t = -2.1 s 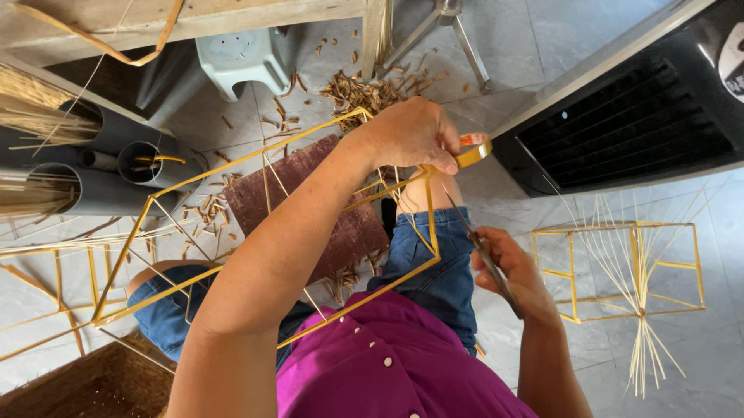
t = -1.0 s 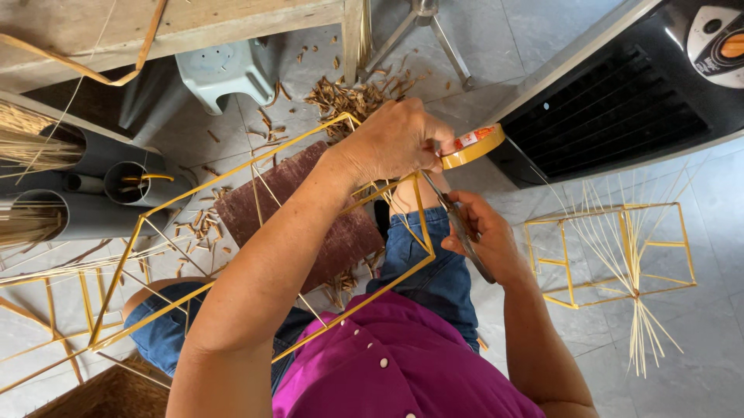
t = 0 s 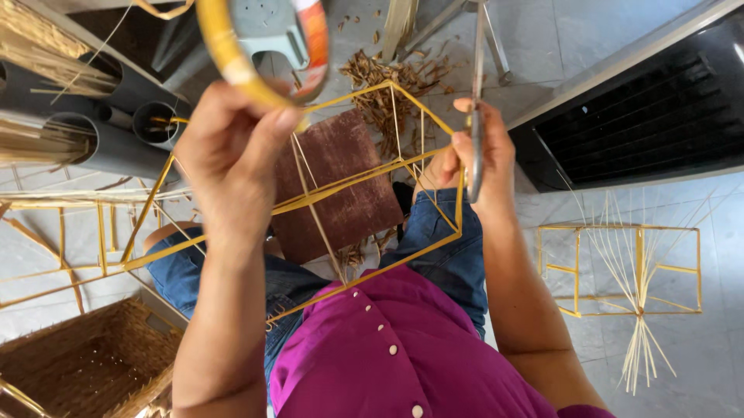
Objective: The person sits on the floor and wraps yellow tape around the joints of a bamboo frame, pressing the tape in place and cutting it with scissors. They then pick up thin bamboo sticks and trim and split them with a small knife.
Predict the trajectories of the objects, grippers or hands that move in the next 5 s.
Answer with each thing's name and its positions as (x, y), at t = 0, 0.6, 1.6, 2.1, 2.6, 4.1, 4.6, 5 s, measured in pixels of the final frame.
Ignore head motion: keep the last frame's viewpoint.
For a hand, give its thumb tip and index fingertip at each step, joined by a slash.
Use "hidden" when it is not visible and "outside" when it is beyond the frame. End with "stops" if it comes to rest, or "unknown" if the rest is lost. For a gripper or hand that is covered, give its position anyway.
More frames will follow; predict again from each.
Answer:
yellow-taped rectangular frame: (308, 209) (288, 178) (351, 199) (372, 207) (349, 301) (310, 360) (307, 353) (317, 336)
roll of yellow tape: (263, 41) (64, 221) (218, 2) (248, 181) (242, 328) (367, 396) (367, 380) (517, 364)
large metal scissors: (475, 116) (492, 74) (450, 275) (551, 234) (575, 232) (486, 382) (476, 374) (598, 355)
left hand: (287, 115)/(273, 112) (118, 271)/(101, 271) (239, 86)/(216, 73) (275, 232)/(254, 219) (281, 363)/(273, 352) (266, 389)/(257, 399) (283, 359)/(280, 362) (301, 355)/(288, 352)
right hand: (457, 137)/(461, 106) (459, 111)/(476, 72) (466, 249)/(451, 262) (508, 239)/(531, 221) (532, 197)/(581, 186) (432, 404)/(433, 346) (427, 401)/(425, 343) (537, 387)/(531, 319)

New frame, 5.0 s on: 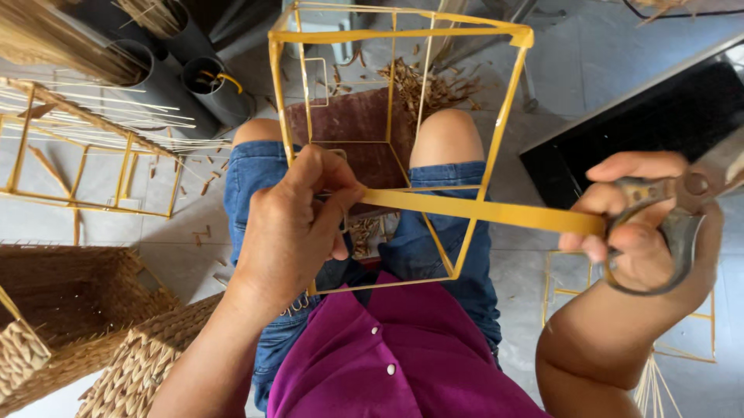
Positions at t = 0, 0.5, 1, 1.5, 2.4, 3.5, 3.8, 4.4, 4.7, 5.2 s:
yellow-taped rectangular frame: (389, 145) (391, 153) (380, 150) (385, 145) (375, 151) (362, 149) (362, 149) (365, 148) (377, 160) (382, 126)
roll of yellow tape: (587, 225) (525, 191) (494, 196) (497, 197) (536, 209) (541, 169) (548, 171) (616, 126) (534, 4) (175, 158)
large metal scissors: (691, 189) (617, 185) (579, 188) (576, 186) (619, 212) (495, 253) (494, 251) (499, 231) (568, 200) (539, 97)
left hand: (354, 192)/(343, 184) (357, 190)/(343, 179) (402, 213)/(450, 171) (456, 206)/(466, 183) (513, 197)/(518, 190) (496, 170)/(511, 152) (496, 171)/(520, 151) (568, 153)/(587, 116) (482, 75)/(455, 54) (201, 229)/(176, 211)
right hand: (616, 232)/(603, 183) (552, 192)/(570, 162) (524, 204)/(530, 173) (524, 203)/(529, 172) (540, 230)/(587, 194) (475, 283)/(467, 243) (475, 281)/(464, 241) (480, 242)/(472, 227) (504, 197)/(525, 175) (479, 133)/(477, 86)

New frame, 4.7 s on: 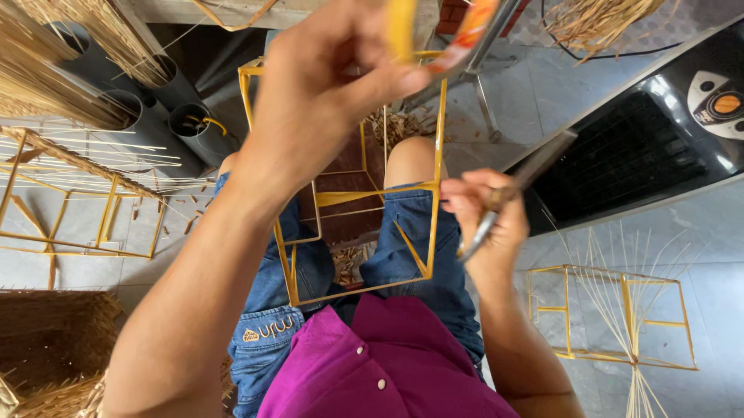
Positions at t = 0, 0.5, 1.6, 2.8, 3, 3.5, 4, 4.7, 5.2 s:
yellow-taped rectangular frame: (346, 168) (348, 136) (304, 123) (344, 129) (342, 128) (333, 108) (335, 106) (349, 115) (345, 118)
roll of yellow tape: (444, 26) (164, 166) (343, 266) (492, 221) (492, 207) (461, 198) (457, 199) (459, 203) (490, 210)
large metal scissors: (511, 192) (475, 106) (448, 275) (568, 242) (557, 235) (522, 202) (522, 197) (522, 203) (536, 212)
left hand: (415, 80)/(393, 64) (186, 231)/(163, 215) (261, 258)/(246, 241) (290, 246)/(276, 237) (292, 244)/(280, 236) (299, 240)/(293, 222) (325, 262)/(331, 212) (435, 217)/(439, 213) (464, 206)/(459, 202)
right hand: (459, 195)/(474, 174) (430, 138)/(426, 102) (404, 297)/(397, 251) (502, 242)/(532, 214) (501, 232)/(532, 204) (480, 211)/(497, 182) (479, 209)/(493, 182) (481, 212)/(493, 183) (484, 218)/(513, 185)

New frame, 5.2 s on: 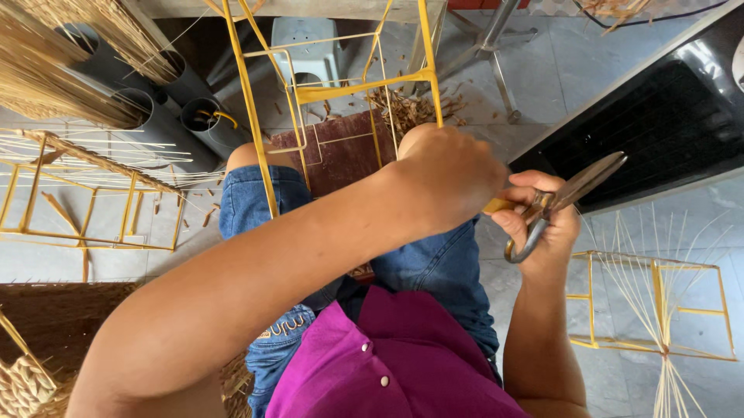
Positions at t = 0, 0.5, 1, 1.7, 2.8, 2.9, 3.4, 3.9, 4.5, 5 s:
yellow-taped rectangular frame: (337, 110) (342, 113) (341, 114) (349, 103) (348, 87) (349, 92) (344, 103) (337, 95) (312, 96) (317, 110)
roll of yellow tape: (498, 203) (516, 191) (517, 195) (305, 14) (204, 77) (199, 50) (209, 102) (271, 181) (223, 155) (377, 260)
large metal scissors: (549, 204) (496, 297) (471, 258) (498, 206) (458, 81) (459, 59) (431, 66) (418, 196) (428, 151) (428, 224)
left hand: (468, 200)/(463, 196) (471, 181)/(481, 173) (477, 203)/(491, 191) (312, 99)/(294, 92) (230, 106)/(229, 99) (226, 85)/(226, 75) (230, 126)/(233, 128) (284, 202)/(285, 199) (251, 181)/(249, 179) (339, 288)/(345, 269)
right hand: (492, 212)/(524, 175) (477, 324)/(463, 284) (459, 280)/(443, 258) (447, 201)/(461, 182) (415, 102)/(423, 81) (417, 74)/(424, 53) (398, 81)/(407, 56) (395, 202)/(411, 162) (406, 165)/(414, 133) (399, 252)/(389, 215)

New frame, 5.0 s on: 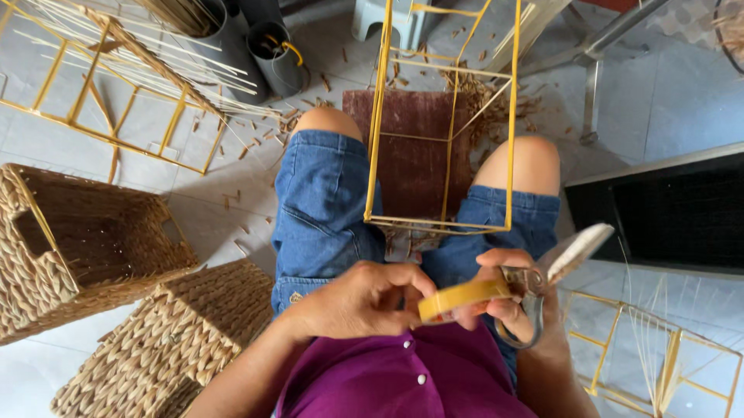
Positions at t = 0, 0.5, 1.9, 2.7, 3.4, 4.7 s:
yellow-taped rectangular frame: (444, 99) (444, 99) (447, 134) (445, 131) (440, 121) (437, 128)
roll of yellow tape: (465, 300) (428, 245) (548, 235) (550, 225) (539, 218) (549, 246)
large metal scissors: (541, 282) (490, 253) (557, 259) (535, 253) (530, 250) (504, 312)
left hand: (412, 313)/(424, 296) (347, 218)/(347, 198) (373, 220)/(366, 204) (427, 244)/(436, 223) (505, 238)/(490, 243) (512, 233)/(524, 239)
right hand: (500, 303)/(489, 251) (451, 264)/(451, 232) (534, 258)/(557, 226) (528, 243)/(545, 220) (507, 241)/(537, 226) (491, 327)/(480, 309)

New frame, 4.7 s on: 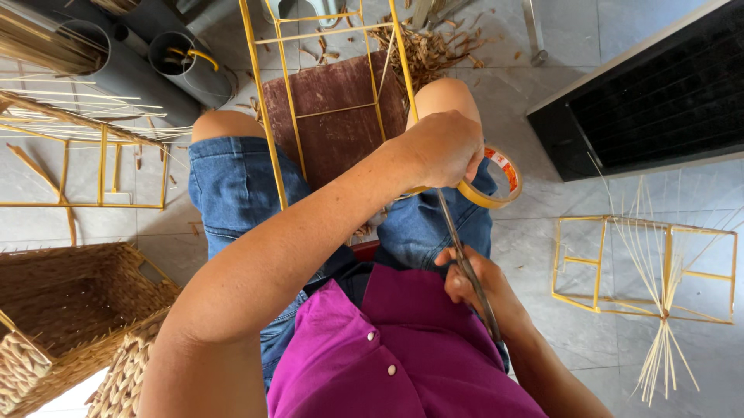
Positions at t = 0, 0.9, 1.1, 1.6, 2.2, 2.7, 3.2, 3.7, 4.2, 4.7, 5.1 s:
yellow-taped rectangular frame: (337, 87) (334, 87) (325, 80) (321, 96) (341, 143) (326, 156) (331, 151) (329, 158) (339, 153) (339, 150) (332, 150)
roll of yellow tape: (488, 176) (305, 47) (180, 102) (84, 191) (163, 267) (399, 288) (380, 246) (519, 237) (512, 185) (490, 181) (485, 184)
large metal scissors: (463, 258) (464, 207) (442, 190) (522, 71) (547, 66) (551, 302) (510, 257) (690, 246) (596, 200) (578, 193) (572, 190)
left hand: (449, 174)/(462, 177) (313, 109)/(307, 86) (221, 165)/(214, 155) (151, 241)/(133, 230) (194, 339)/(181, 319) (308, 281)/(307, 263) (298, 229)/(291, 214) (308, 225)/(291, 226) (317, 224)/(303, 222) (385, 222)/(412, 179) (431, 238)/(420, 205)
right hand: (449, 277)/(442, 261) (435, 204)/(452, 186) (412, 183)/(425, 171) (448, 100)/(473, 78) (496, 36)/(526, 3) (480, 329)/(487, 256) (443, 281)/(450, 218) (593, 271)/(601, 187) (531, 207)/(564, 167) (521, 198)/(543, 157) (515, 196)/(534, 158)

